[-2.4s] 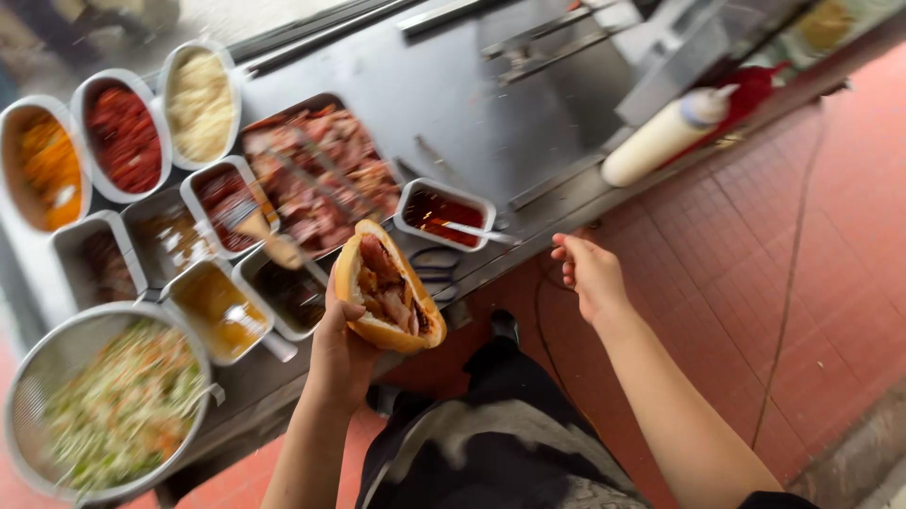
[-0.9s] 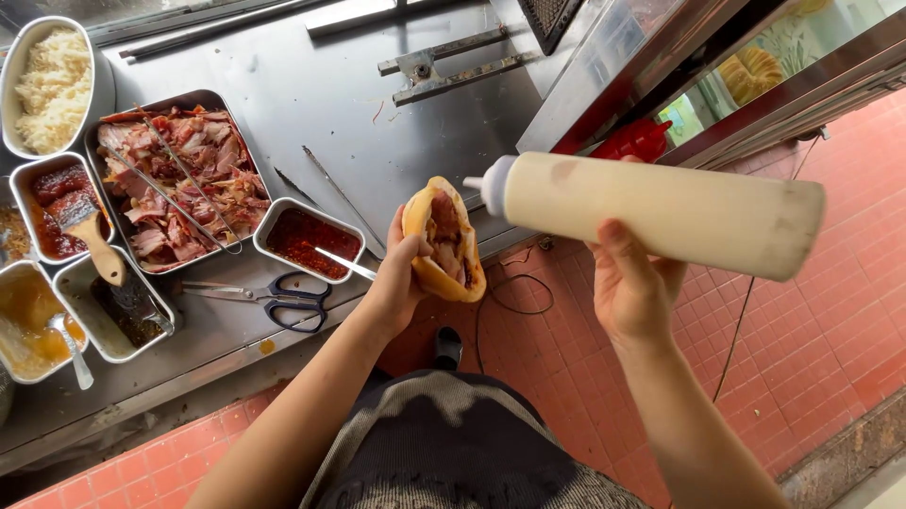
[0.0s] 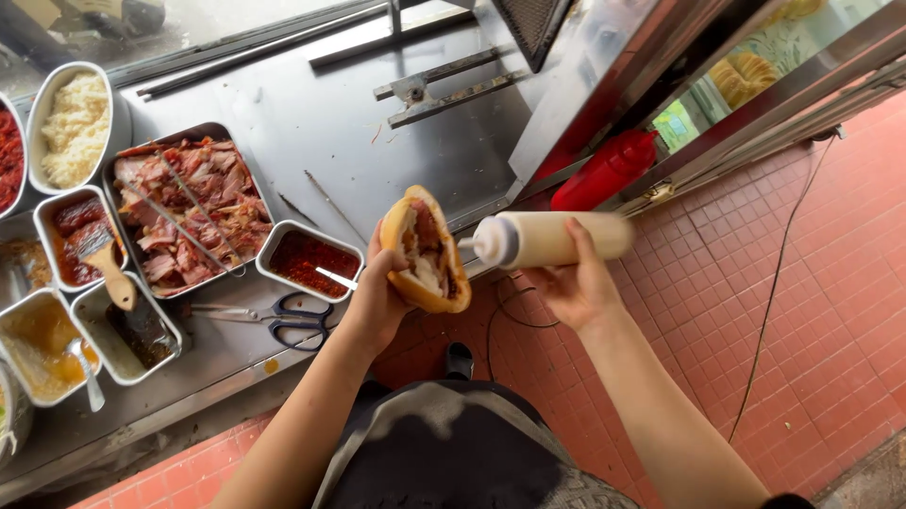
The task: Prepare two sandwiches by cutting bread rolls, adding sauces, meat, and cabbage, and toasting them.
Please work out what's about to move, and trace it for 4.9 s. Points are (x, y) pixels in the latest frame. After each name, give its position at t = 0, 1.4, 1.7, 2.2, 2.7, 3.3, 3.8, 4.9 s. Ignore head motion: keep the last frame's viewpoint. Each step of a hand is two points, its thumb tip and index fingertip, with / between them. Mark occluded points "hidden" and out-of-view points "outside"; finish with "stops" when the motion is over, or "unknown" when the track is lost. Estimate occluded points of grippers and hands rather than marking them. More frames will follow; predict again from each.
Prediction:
filled bread roll sandwich: (425, 252) (456, 248) (452, 241) (457, 257) (383, 279) (303, 362) outside outside
white squeeze bottle: (549, 239) (543, 194) (543, 194) (543, 194) (543, 194) (543, 194) (543, 194) hidden
red squeeze bottle: (606, 171) (651, 206) (613, 208) (626, 173) (613, 196) (612, 189) hidden hidden
metal tongs: (191, 219) (191, 219) (191, 219) (191, 219) (191, 219) (191, 219) (181, 223) outside
left hand: (403, 265)/(400, 211) (430, 257)/(435, 206) (431, 255)/(428, 203) (429, 272)/(425, 212) (350, 292)/(374, 260) (267, 393)/(289, 343) outside outside
right hand: (570, 222)/(553, 226) (586, 245)/(618, 189) (566, 237)/(592, 195) (586, 189)/(606, 156) (618, 177)/(591, 184) (427, 288)/(420, 281) (216, 261)/(229, 240) (11, 448)/outside

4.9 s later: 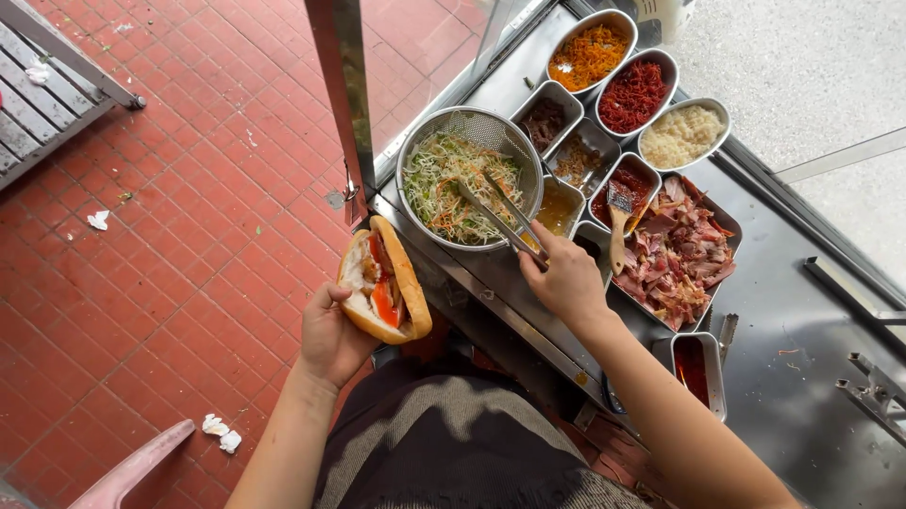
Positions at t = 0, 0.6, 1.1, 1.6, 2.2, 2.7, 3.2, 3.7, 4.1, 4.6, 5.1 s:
filled bread roll sandwich: (384, 281) (402, 271) (390, 279) (394, 275) (429, 199) (465, 172) (454, 199) (380, 263) (182, 469) outside outside
metal tongs: (503, 219) (515, 200) (487, 225) (503, 215) (534, 189) (510, 226) (497, 216) (446, 284) (346, 365) outside outside
clump of shredded cabbage: hidden hidden hidden hidden (486, 116) (476, 159) (467, 199) (392, 260) (187, 453) hidden hidden
left hand: (350, 287)/(385, 258) (369, 275)/(399, 247) (356, 285)/(389, 257) (360, 283)/(390, 254) (425, 201)/(397, 168) (462, 189)/(425, 147) (448, 215)/(428, 177) (338, 292)/(336, 241) outside/(167, 440) outside outside
right hand: (525, 254)/(536, 220) (539, 240)/(554, 208) (498, 267)/(512, 230) (523, 254)/(537, 220) (552, 239)/(559, 207) (525, 265)/(532, 228) (516, 269)/(526, 228) (482, 318)/(470, 270) (436, 408)/(406, 365) outside outside

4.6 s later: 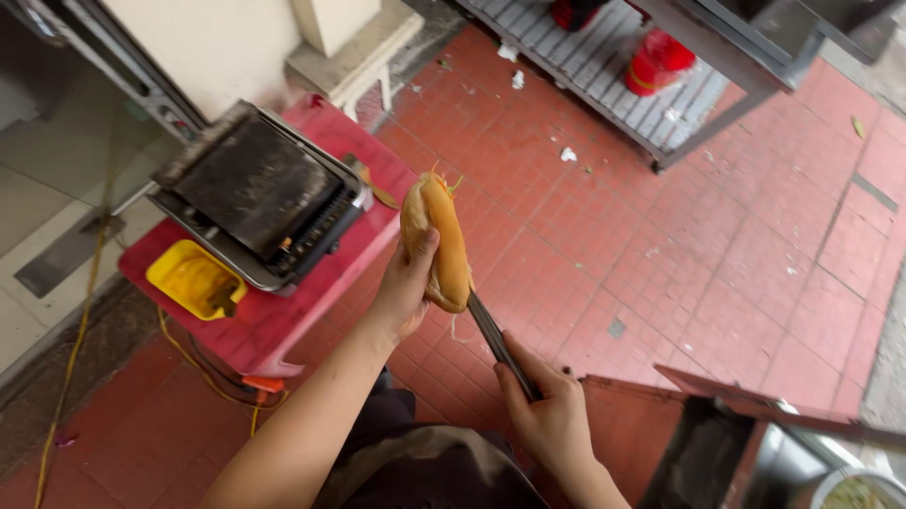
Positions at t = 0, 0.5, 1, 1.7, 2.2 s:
filled bread roll sandwich: (436, 242) (323, 250) (311, 303) (395, 269) hidden
metal tongs: (498, 344) (466, 277) (403, 310) (454, 291) (359, 311)
sandwich press lid: (255, 187) (255, 187) (255, 187) (176, 310) (136, 318)
left hand: (426, 231)/(443, 223) (301, 236)/(320, 227) (298, 296)/(301, 290) (201, 305)/(252, 365) (232, 324)/(247, 363)
right hand: (504, 368)/(513, 333) (500, 330)/(488, 316) (449, 322)/(461, 333) (490, 314)/(495, 320) (376, 321)/(384, 328)

